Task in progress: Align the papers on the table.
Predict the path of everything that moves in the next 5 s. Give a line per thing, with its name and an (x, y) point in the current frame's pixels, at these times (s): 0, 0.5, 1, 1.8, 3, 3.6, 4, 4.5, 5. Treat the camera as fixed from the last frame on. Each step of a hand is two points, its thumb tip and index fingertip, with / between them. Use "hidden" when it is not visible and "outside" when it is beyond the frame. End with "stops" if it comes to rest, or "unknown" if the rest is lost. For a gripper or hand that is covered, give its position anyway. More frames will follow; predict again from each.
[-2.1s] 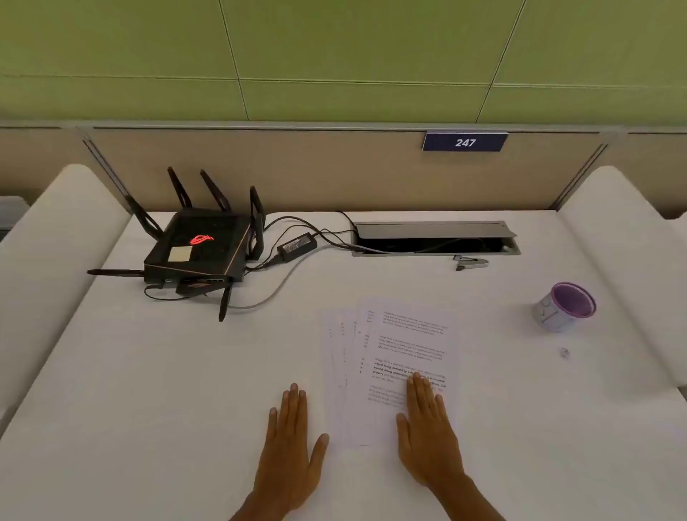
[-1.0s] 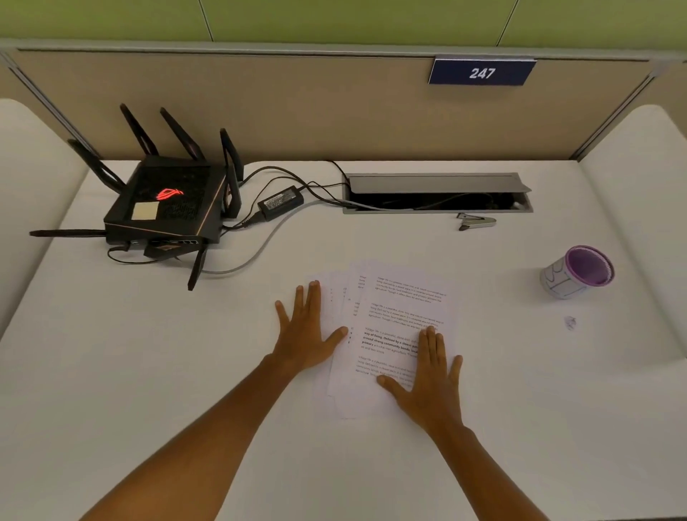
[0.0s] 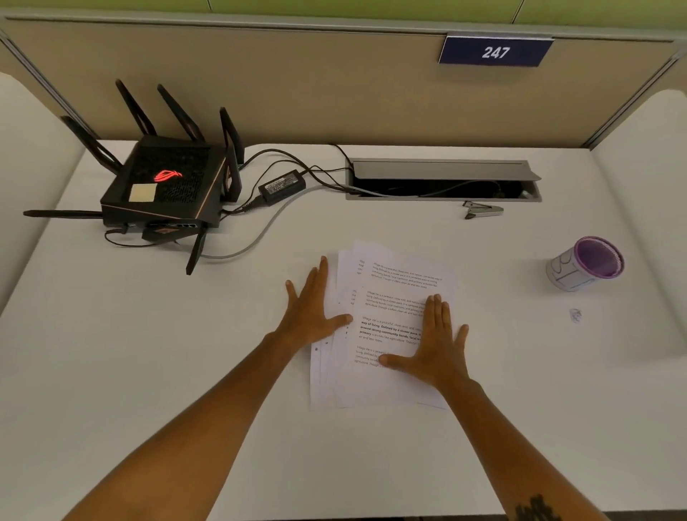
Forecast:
stack of printed white papers: (384, 325) (375, 338) (371, 323) (399, 275) (328, 260) (365, 299) (362, 308) (374, 303) (336, 272)
left hand: (354, 313)/(321, 258) (344, 318)/(321, 296) (340, 309)/(323, 285) (343, 274)/(325, 246) (311, 296)/(287, 269) (290, 295)/(280, 272) (303, 312)/(292, 296) (306, 309)/(304, 297) (283, 315)/(278, 296)
right hand: (378, 355)/(436, 297) (368, 362)/(417, 299) (406, 313)/(435, 294) (431, 290)/(442, 271) (405, 332)/(402, 313) (443, 299)/(438, 297) (424, 327)/(426, 315) (421, 334)/(424, 324) (410, 318)/(408, 295)

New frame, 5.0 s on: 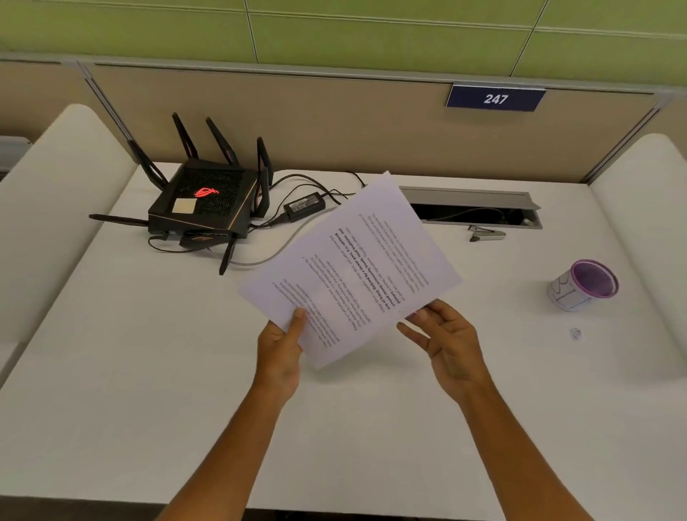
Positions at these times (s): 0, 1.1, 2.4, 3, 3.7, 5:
stack of printed white papers: (352, 273) (379, 302) (359, 290) (366, 324) (351, 320) (340, 346)
left hand: (304, 311)/(300, 294) (349, 299)/(336, 280) (277, 303)/(264, 289) (314, 333)/(308, 324) (294, 324)/(293, 316) (287, 311)/(296, 306)
right hand: (416, 316)/(415, 297) (408, 317)/(409, 308) (420, 305)/(421, 300) (416, 336)/(420, 322) (418, 330)/(419, 319) (377, 330)/(375, 324)

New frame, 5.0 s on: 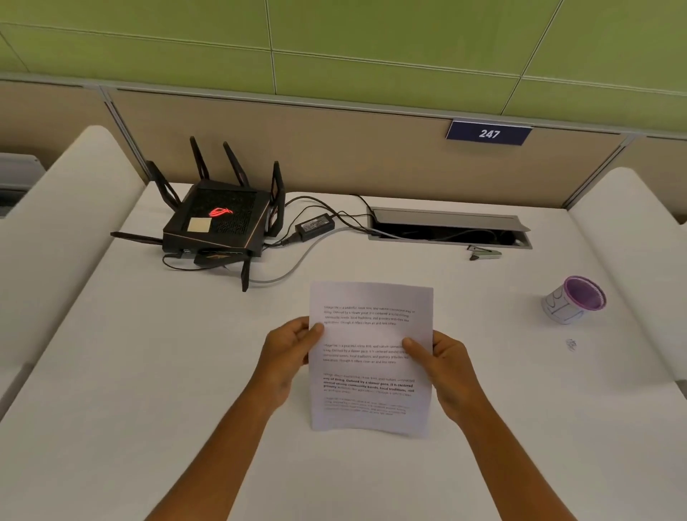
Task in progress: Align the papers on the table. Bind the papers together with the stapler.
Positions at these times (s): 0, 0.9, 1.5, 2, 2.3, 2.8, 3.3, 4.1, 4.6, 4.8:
stack of printed white papers: (370, 358) (380, 356) (410, 358) (397, 364) (385, 367) (344, 388) (332, 388) (322, 388) stops
small metal stapler: (483, 254) (483, 254) (478, 250) (461, 275) (443, 293) (408, 299) (383, 307) (373, 313) stops
left hand: (319, 324)/(325, 320) (344, 312)/(351, 312) (377, 312)/(383, 309) (369, 314)/(376, 312) (363, 316)/(370, 315) (348, 319)/(351, 326) (343, 322)/(345, 326) stops
right hand: (406, 341)/(402, 336) (457, 330)/(454, 324) (478, 262)/(476, 240) (462, 282)/(460, 274) (441, 297)/(438, 294) (396, 312)/(391, 298) (375, 321)/(367, 300) (367, 324)/(360, 310) stops

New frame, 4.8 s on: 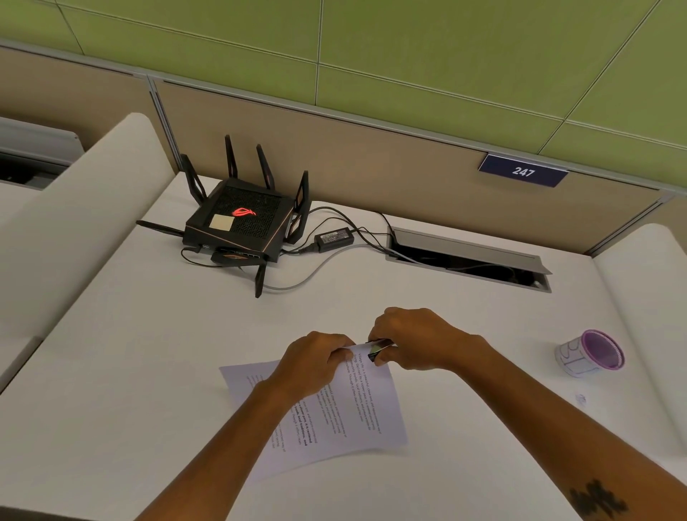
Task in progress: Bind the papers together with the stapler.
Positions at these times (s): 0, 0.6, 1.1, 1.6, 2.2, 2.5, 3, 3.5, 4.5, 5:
stack of printed white papers: (320, 413) (321, 417) (330, 423) (330, 419) (371, 390) (382, 372) (407, 345) (431, 310) (425, 399) (426, 405)
small metal stapler: (382, 347) (379, 354) (377, 353) (389, 340) (476, 328) (504, 331) (515, 350) (454, 386) (543, 379) (435, 388)
left hand: (349, 348)/(349, 350) (385, 371)/(375, 346) (388, 367)/(376, 356) (360, 359)/(356, 353) (367, 328)/(357, 309) (374, 314)/(364, 294) (388, 295)/(384, 283) (428, 307)/(408, 275) (370, 332)/(337, 285) unknown
right hand: (375, 353)/(369, 342) (385, 354)/(377, 353) (386, 352)/(381, 355) (379, 351)/(369, 327) (438, 327)/(444, 324) (458, 329)/(459, 318) (452, 331)/(480, 301) (409, 373)/(438, 310) (478, 349)/(473, 325) (364, 366)/(390, 319)

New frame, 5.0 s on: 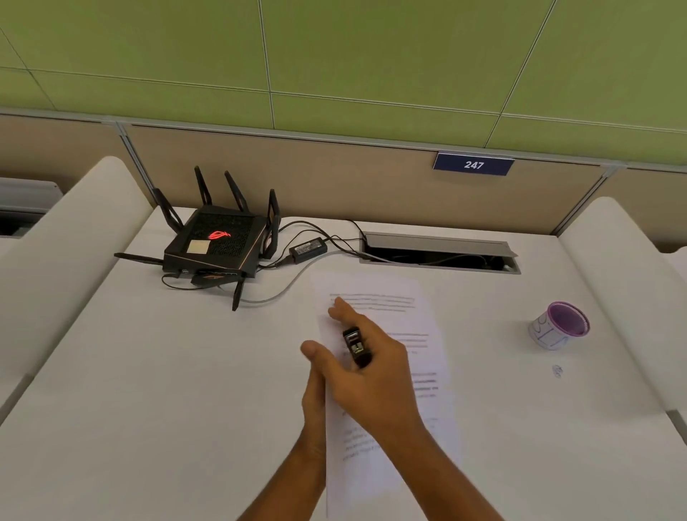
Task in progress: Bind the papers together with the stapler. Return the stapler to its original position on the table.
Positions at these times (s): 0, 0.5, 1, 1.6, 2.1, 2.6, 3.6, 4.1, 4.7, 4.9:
stack of printed white papers: (374, 376) (375, 381) (369, 352) (349, 312) stops
small metal stapler: (356, 347) (419, 331) (449, 334) (399, 301) (393, 302) (392, 300) (444, 275) (444, 274) (450, 276) (450, 276)
right hand: (310, 345)/(334, 302) (376, 325)/(387, 294) (418, 333)/(424, 317) (382, 300)/(389, 297) (380, 303)/(387, 301) (379, 301)/(387, 298) (449, 282)/(443, 271) (449, 281)/(443, 268) (454, 298)/(465, 276) (464, 324)/(474, 303)

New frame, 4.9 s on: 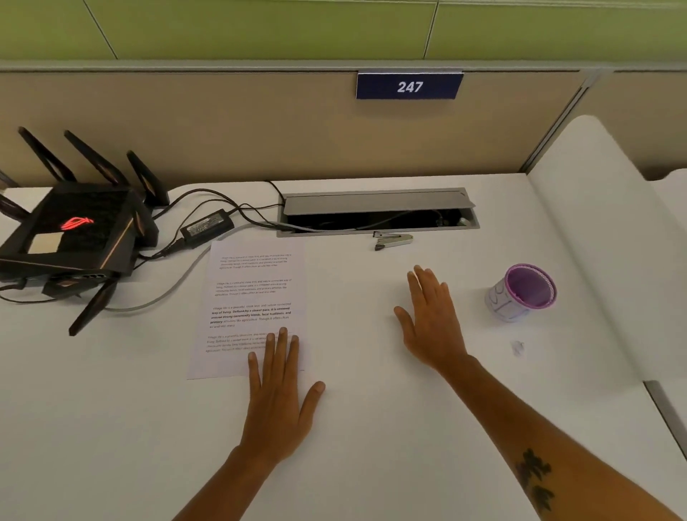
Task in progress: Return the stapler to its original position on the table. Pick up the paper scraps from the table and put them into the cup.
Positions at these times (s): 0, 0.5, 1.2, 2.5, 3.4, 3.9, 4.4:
small paper scraps: (517, 348) (517, 348) (517, 348) (508, 346) (570, 295) (539, 278) hidden
left hand: (318, 382)/(293, 338) (385, 381)/(368, 330) (406, 385)/(390, 342) stops
right hand: (401, 307)/(414, 276) (462, 356)/(485, 327) (536, 364)/(534, 333) (528, 364)/(518, 358) (577, 301)/(578, 293) (550, 280)/(545, 274) (553, 289)/(550, 280)

